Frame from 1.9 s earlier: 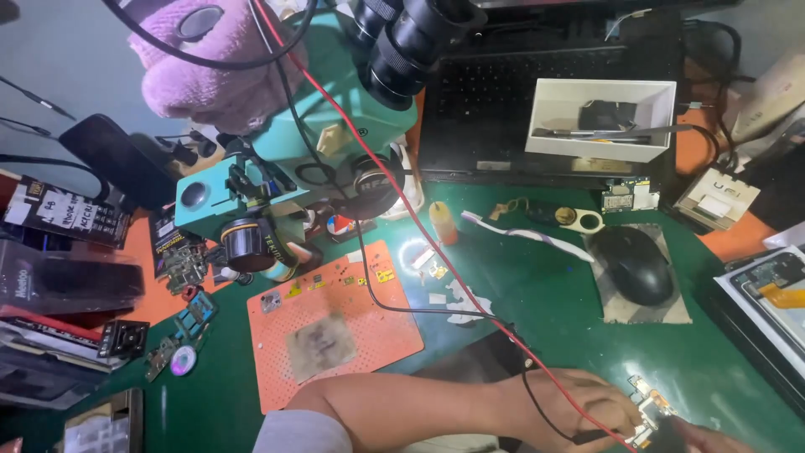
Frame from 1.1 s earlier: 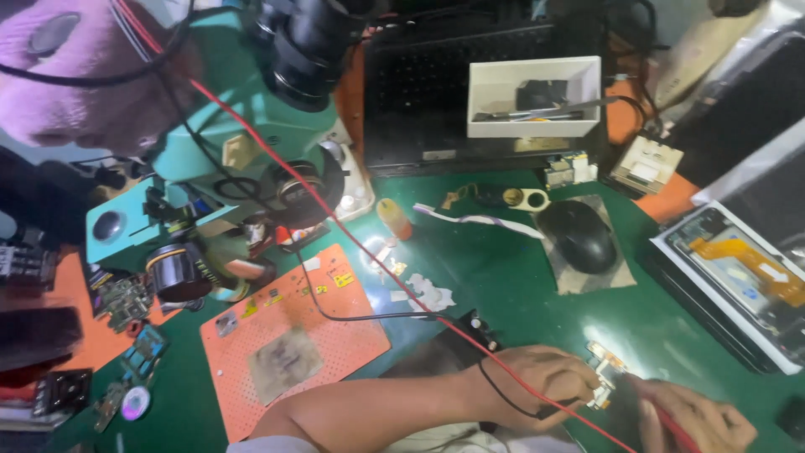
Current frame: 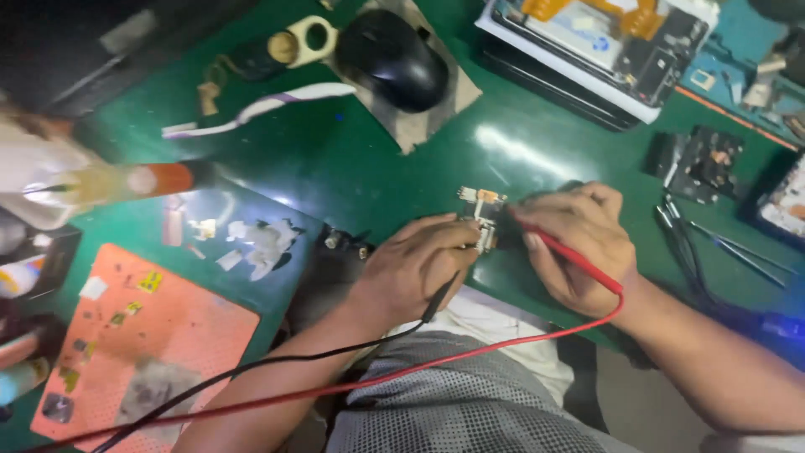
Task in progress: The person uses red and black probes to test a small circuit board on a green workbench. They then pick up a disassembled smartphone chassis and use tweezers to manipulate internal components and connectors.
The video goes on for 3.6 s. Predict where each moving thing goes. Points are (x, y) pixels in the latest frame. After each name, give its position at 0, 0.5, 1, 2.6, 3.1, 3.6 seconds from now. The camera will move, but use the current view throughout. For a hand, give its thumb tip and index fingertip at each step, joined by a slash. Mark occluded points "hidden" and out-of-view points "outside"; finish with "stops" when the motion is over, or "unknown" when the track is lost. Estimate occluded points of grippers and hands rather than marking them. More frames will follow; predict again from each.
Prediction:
left hand: (472, 265)/(478, 258) (474, 249)/(473, 249) (474, 245)/(474, 242) (467, 295)/(476, 265) (466, 301)/(476, 268) (466, 289)/(477, 268)
right hand: (526, 234)/(518, 217) (527, 220)/(514, 211) (526, 217)/(515, 206) unknown

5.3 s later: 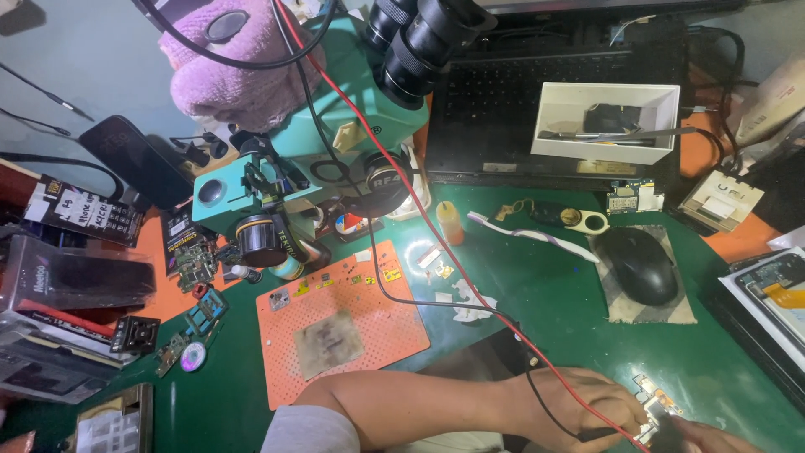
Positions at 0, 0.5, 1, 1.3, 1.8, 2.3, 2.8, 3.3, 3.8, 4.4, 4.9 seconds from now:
black multimeter probe: (599, 433) (597, 433) (596, 433) (597, 432) (594, 431) (594, 431) (595, 430) (594, 428) (593, 428) (590, 424) (601, 413)
left hand: (620, 435)/(639, 427) (620, 434)/(638, 427) (619, 434)/(636, 427) (619, 433)/(635, 427) (619, 432)/(633, 425) (618, 432)/(634, 426) (618, 430)/(633, 426) (618, 426)/(634, 425) (621, 424)/(631, 422) (637, 420)/(639, 422) (647, 407)/(646, 409)
right hand: outside/(702, 407) outside/(665, 421) outside/(663, 422) outside/(663, 420) outside/(666, 420) (686, 438)/(663, 417) (690, 443)/(662, 418) (682, 445)/(669, 419) (693, 437)/(675, 420) (721, 431)/(710, 424) (712, 416)/(700, 407)

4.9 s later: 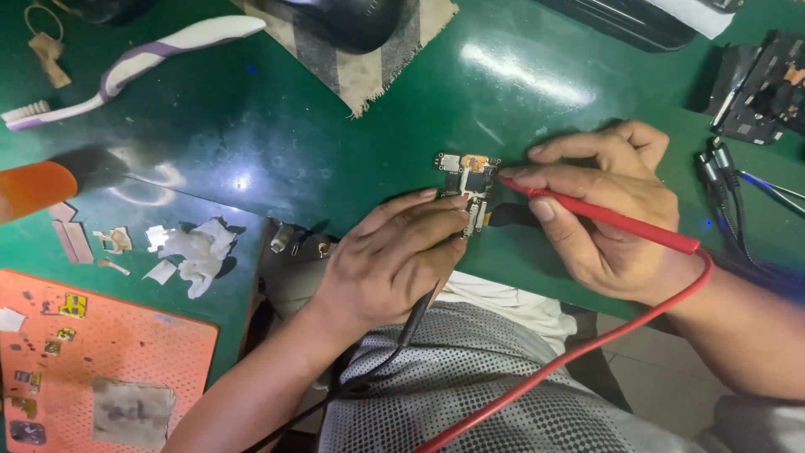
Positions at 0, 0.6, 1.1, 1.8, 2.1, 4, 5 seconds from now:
red multimeter probe: (606, 216) (610, 205) (602, 218) (602, 217) (603, 216) (554, 156) (600, 257)
black multimeter probe: (416, 316) (419, 316) (420, 316) (420, 315) (421, 315) (425, 327) (411, 350)
left hand: (463, 246)/(464, 251) (462, 245)/(465, 247) (461, 242)/(463, 242) (461, 242)/(467, 241) (463, 243)/(466, 243) (443, 317)/(452, 296) (438, 324)/(435, 327)
right hand: (537, 194)/(521, 182) (535, 186)/(518, 177) (532, 194)/(516, 181) (531, 192)/(515, 181) (532, 192)/(517, 179) (557, 108)/(538, 105) (524, 242)/(501, 228)

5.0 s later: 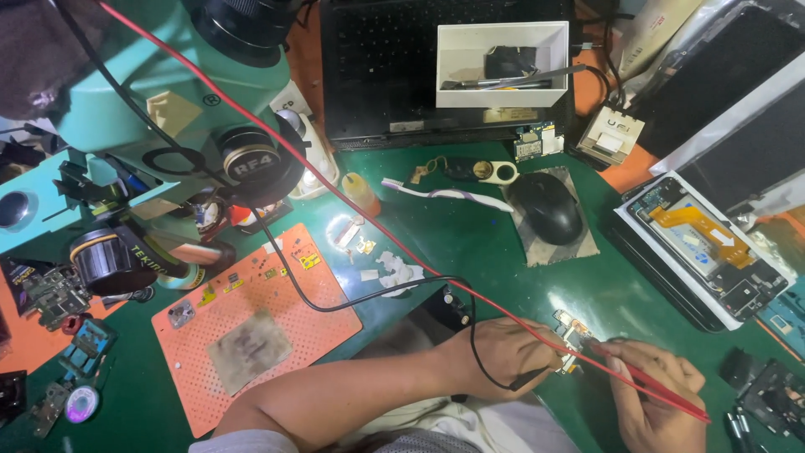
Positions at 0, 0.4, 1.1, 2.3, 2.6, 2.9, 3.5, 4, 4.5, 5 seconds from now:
left hand: (553, 366)/(553, 364) (551, 362)/(556, 364) (550, 361)/(552, 360) (555, 364)/(559, 361) (554, 363)/(558, 360) (552, 366)/(557, 362) (553, 360)/(556, 361) (551, 367)/(559, 360) (568, 355)/(564, 354) (572, 350)/(570, 348)
right hand: (611, 359)/(598, 347) (619, 361)/(605, 351) (617, 362)/(605, 350) (615, 361)/(602, 350) (614, 361)/(602, 351) (618, 363)/(604, 350) (618, 360)/(603, 346) (621, 353)/(605, 342) (621, 351)/(608, 347) (621, 344)/(608, 339)

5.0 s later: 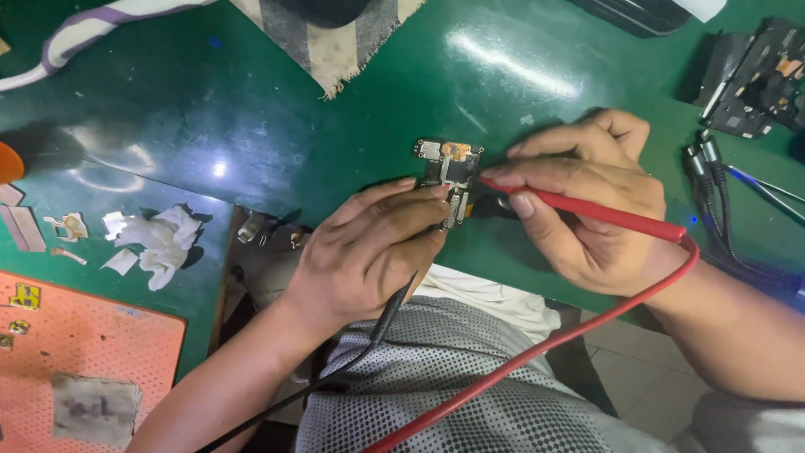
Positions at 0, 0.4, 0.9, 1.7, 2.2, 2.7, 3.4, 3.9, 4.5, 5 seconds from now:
red multimeter probe: (591, 210) (589, 216) (590, 215) hidden hidden (534, 171) (578, 257) (592, 238) (592, 243) (588, 243)
black multimeter probe: (391, 311) (393, 311) (392, 310) (423, 276) (418, 283) (401, 312) (397, 320) (389, 326) (386, 335) (385, 335)
left hand: (444, 236)/(438, 241) (444, 233)/(435, 239) (441, 235)/(439, 237) (437, 252)/(452, 233) (441, 292)/(453, 255) (423, 300)/(433, 282) (421, 292)/(428, 295) (418, 289)/(427, 286) stops

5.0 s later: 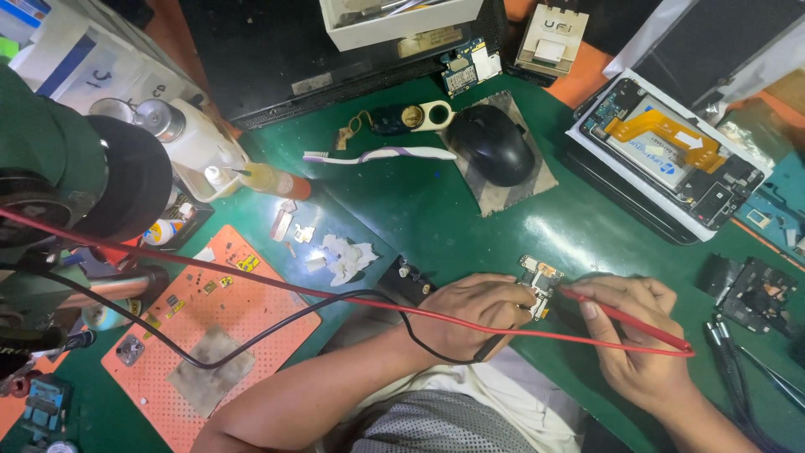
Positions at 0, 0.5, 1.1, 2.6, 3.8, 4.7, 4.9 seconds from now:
black multimeter probe: (488, 346) (489, 347) (490, 346) (489, 346) (492, 332) stops
left hand: (522, 321)/(522, 319) (522, 321)/(519, 319) (520, 323)/(523, 320) (516, 320)/(523, 319) (531, 299)/(530, 301) stops
right hand: (586, 306)/(571, 294) (587, 306)/(569, 296) (586, 307)/(570, 297) (584, 307)/(568, 298) (585, 289)/(574, 278) stops

